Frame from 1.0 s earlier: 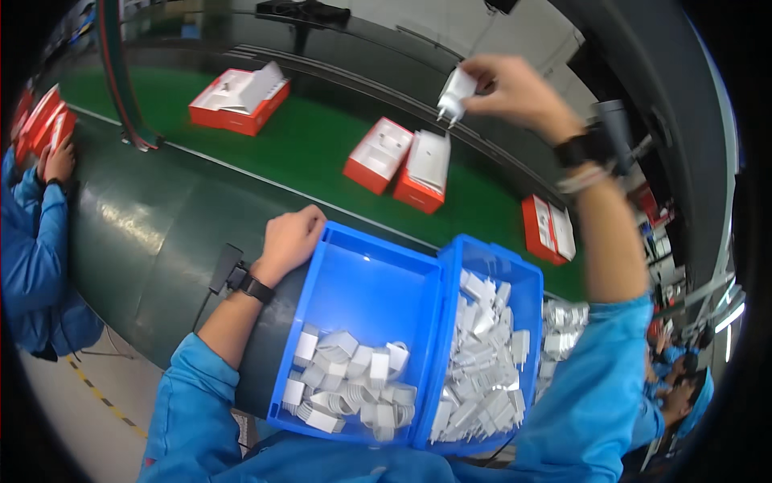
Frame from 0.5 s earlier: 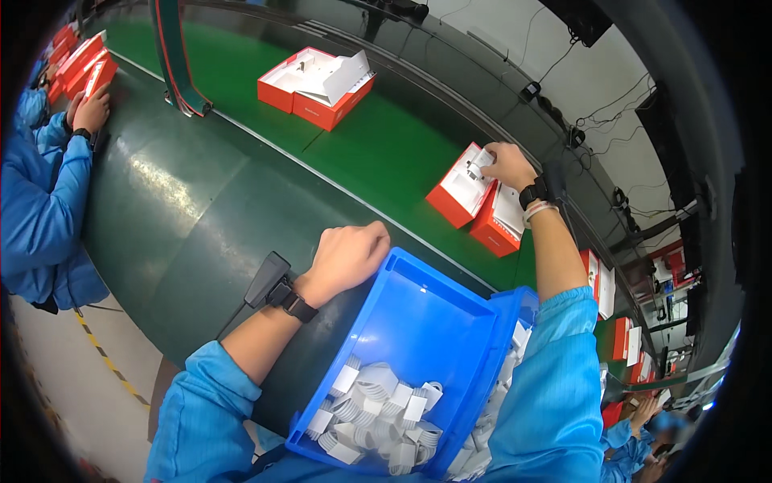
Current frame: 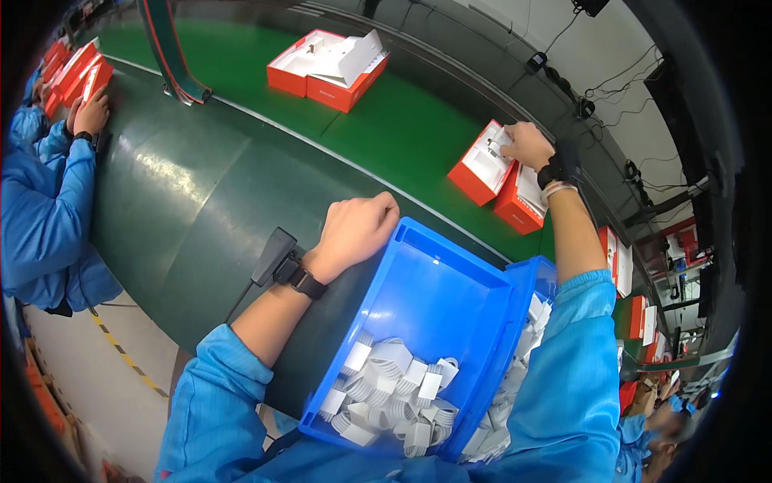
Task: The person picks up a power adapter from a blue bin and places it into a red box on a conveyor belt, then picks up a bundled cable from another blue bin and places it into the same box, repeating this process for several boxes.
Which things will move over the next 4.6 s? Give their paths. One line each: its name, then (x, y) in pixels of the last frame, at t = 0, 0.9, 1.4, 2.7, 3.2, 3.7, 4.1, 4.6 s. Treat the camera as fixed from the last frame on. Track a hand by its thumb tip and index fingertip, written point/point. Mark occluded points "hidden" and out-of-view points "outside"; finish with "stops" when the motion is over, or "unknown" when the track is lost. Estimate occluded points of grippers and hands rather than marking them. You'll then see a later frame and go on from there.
white power adapter: (502, 141) (521, 162) hidden hidden hidden hidden hidden hidden
coiled white cable: (429, 385) (429, 385) (429, 385) (539, 210) hidden hidden hidden hidden
white power adapter: hidden hidden hidden hidden hidden (538, 345) (547, 305) (548, 305)
right hand: (505, 151)/(507, 137) (512, 162)/(513, 158) (501, 226)/(491, 217) (537, 218)/(544, 211) (563, 285)/(557, 279) (543, 351)/(544, 332) (546, 324)/(554, 298) (545, 315)/(558, 296)

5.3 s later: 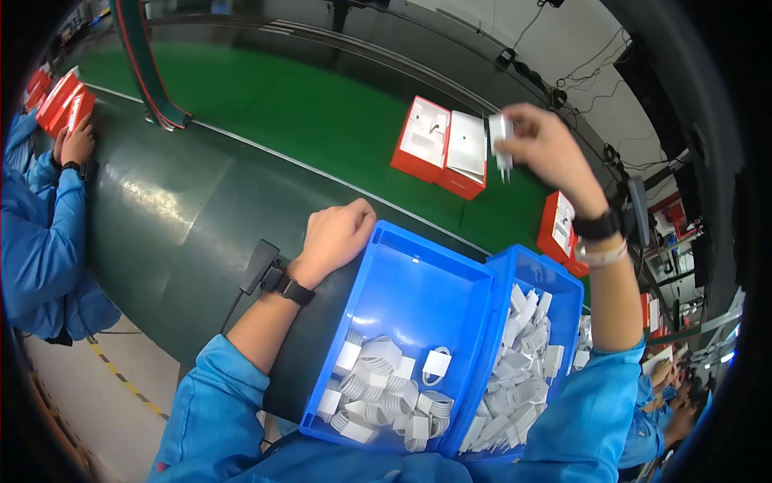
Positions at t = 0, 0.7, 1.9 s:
white power adapter: (501, 139) (527, 85) (457, 153)
right hand: (509, 144)/(509, 119) (530, 82)/(536, 73) (428, 349)/(423, 331)

